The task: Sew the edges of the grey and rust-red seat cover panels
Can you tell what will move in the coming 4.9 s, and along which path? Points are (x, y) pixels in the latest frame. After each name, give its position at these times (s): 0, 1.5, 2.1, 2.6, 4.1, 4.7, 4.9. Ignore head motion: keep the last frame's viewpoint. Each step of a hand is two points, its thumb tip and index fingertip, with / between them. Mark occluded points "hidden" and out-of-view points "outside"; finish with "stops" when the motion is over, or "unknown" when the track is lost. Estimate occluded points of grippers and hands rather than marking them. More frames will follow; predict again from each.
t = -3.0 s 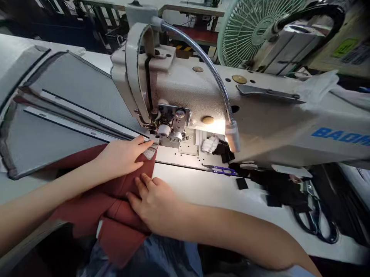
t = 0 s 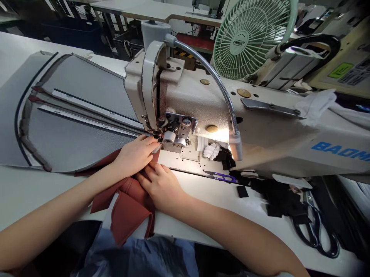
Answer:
grey seat cover panel with white strips: (75, 114) (76, 110) (74, 107) (74, 107) (76, 104) (76, 99) (76, 100)
rust-red seat cover panel: (127, 196) (134, 193) (133, 204) outside (171, 240) (171, 231) (173, 236)
left hand: (148, 151)/(157, 148) (151, 149)/(154, 154) (145, 204)/(152, 198) outside/(154, 244) (142, 156)/(155, 151) (153, 146)/(156, 148) (152, 150)/(155, 150)
right hand: (143, 185)/(137, 172) (148, 170)/(144, 161) (155, 161)/(152, 152) unknown

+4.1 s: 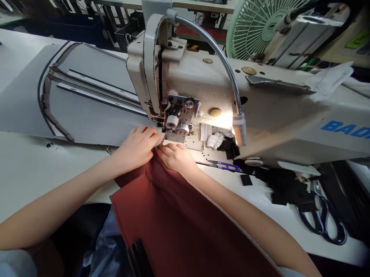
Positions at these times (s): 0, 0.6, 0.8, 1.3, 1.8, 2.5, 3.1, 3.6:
grey seat cover panel with white strips: (84, 96) (83, 91) (83, 92) (82, 94) (81, 89) (84, 86) (84, 89) (68, 100)
rust-red seat cover panel: (176, 223) (176, 215) (178, 219) (184, 225) (146, 222) (122, 213) (120, 211) (105, 215)
left hand: (148, 146)/(159, 141) (158, 136)/(161, 139) (157, 139)/(160, 140) (143, 176)/(150, 150) (132, 165)/(146, 151) (154, 134)/(158, 135) (155, 134)/(159, 136) (149, 135)/(158, 136)
right hand: (160, 153)/(157, 152) (162, 144)/(159, 144) (162, 145)/(158, 142) (159, 144)/(158, 145) (163, 153)/(158, 149) (163, 155)/(157, 147) (165, 149)/(158, 138) (161, 150)/(155, 139)

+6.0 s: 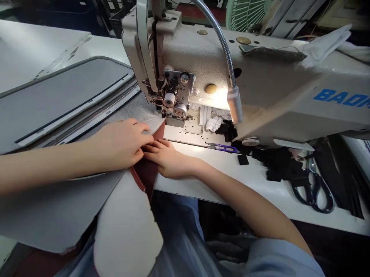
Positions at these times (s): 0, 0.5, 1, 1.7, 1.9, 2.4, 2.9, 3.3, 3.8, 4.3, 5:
grey seat cover panel with white strips: (64, 142) (44, 146) (68, 150) (83, 146) (89, 139) (96, 134) (95, 133) (91, 140) (95, 139) (97, 129) (96, 128)
rust-red seat cover panel: (145, 175) (136, 153) (143, 155) (149, 158) (153, 151) (155, 147) (158, 138) (154, 157) hidden hidden hidden
left hand: (139, 148)/(146, 144) (125, 108)/(134, 116) (130, 162)/(144, 150) (141, 158)/(152, 150) (146, 150)/(155, 144) (153, 139)/(158, 137) (160, 127)/(163, 129) (146, 142)/(156, 138) (147, 138)/(159, 136) (153, 128)/(163, 126) (153, 127)/(166, 122)
right hand: (159, 162)/(138, 155) (114, 179)/(104, 159) unknown

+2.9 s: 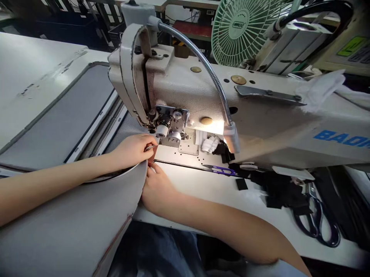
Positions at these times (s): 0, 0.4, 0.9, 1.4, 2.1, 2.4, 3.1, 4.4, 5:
grey seat cover panel with white strips: (78, 162) (72, 171) (78, 169) (82, 156) (80, 155) (78, 155) (81, 154) (90, 141) (67, 127)
rust-red seat cover panel: (151, 159) (145, 181) hidden hidden hidden hidden hidden hidden (139, 190)
left hand: (153, 149)/(155, 150) (137, 167)/(148, 161) (138, 163)/(152, 159) (145, 150)/(156, 147) (146, 148)/(159, 143) (146, 148)/(156, 141) (143, 146)/(155, 145) (99, 127)/(105, 114) unknown
right hand: (141, 190)/(140, 189) (129, 229)/(130, 231) (129, 230)/(127, 231) (133, 209)/(133, 210) (136, 201)/(135, 204) (137, 202)/(136, 205) (138, 196)/(138, 198) (142, 172)/(144, 171) (127, 192)/(134, 184)

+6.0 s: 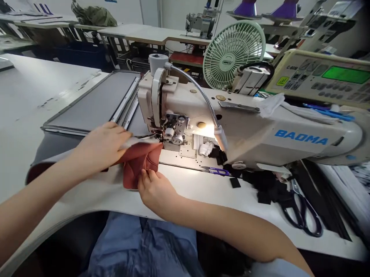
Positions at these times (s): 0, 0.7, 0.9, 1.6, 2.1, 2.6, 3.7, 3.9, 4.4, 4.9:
grey seat cover panel with white strips: (95, 127) (101, 135) (101, 136) (105, 126) (106, 125) (109, 125) (105, 122) stops
rust-red seat cover panel: (140, 163) (157, 170) (157, 170) (156, 159) (158, 155) (157, 153) (155, 151) (152, 156) (157, 151) (148, 158)
left hand: (131, 149)/(134, 144) (142, 170)/(150, 167) (142, 169)/(152, 165) (150, 154)/(156, 151) (151, 151)/(155, 149) (158, 156)/(157, 151) (158, 145)/(153, 148) (155, 149)/(157, 150) (156, 146)/(153, 148) (148, 150)/(154, 150)
right hand: (143, 186)/(142, 181) (154, 190)/(151, 191) (152, 190)/(150, 193) (156, 173)/(152, 175) (155, 167)/(152, 167) (153, 169)/(151, 167) (158, 161)/(153, 160) (159, 163)/(154, 166) (160, 158)/(154, 158) (160, 159)/(154, 162)

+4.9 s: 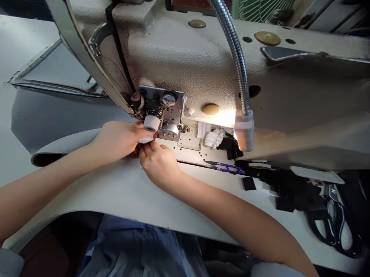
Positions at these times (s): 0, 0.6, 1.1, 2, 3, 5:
grey seat cover panel with white strips: (64, 104) (65, 105) (63, 99) (64, 93) (49, 98) (35, 92)
rust-red seat cover panel: (139, 149) hidden hidden (137, 138) hidden (119, 122)
left hand: (137, 140)/(146, 139) (142, 140)/(146, 140) (144, 134)/(145, 141) (143, 142)/(146, 134) (137, 147)/(151, 139) unknown
right hand: (154, 152)/(147, 154) (149, 153)/(148, 155) (151, 149)/(149, 152) (131, 156)/(128, 149) (144, 162)/(145, 168) (131, 137)/(129, 134)

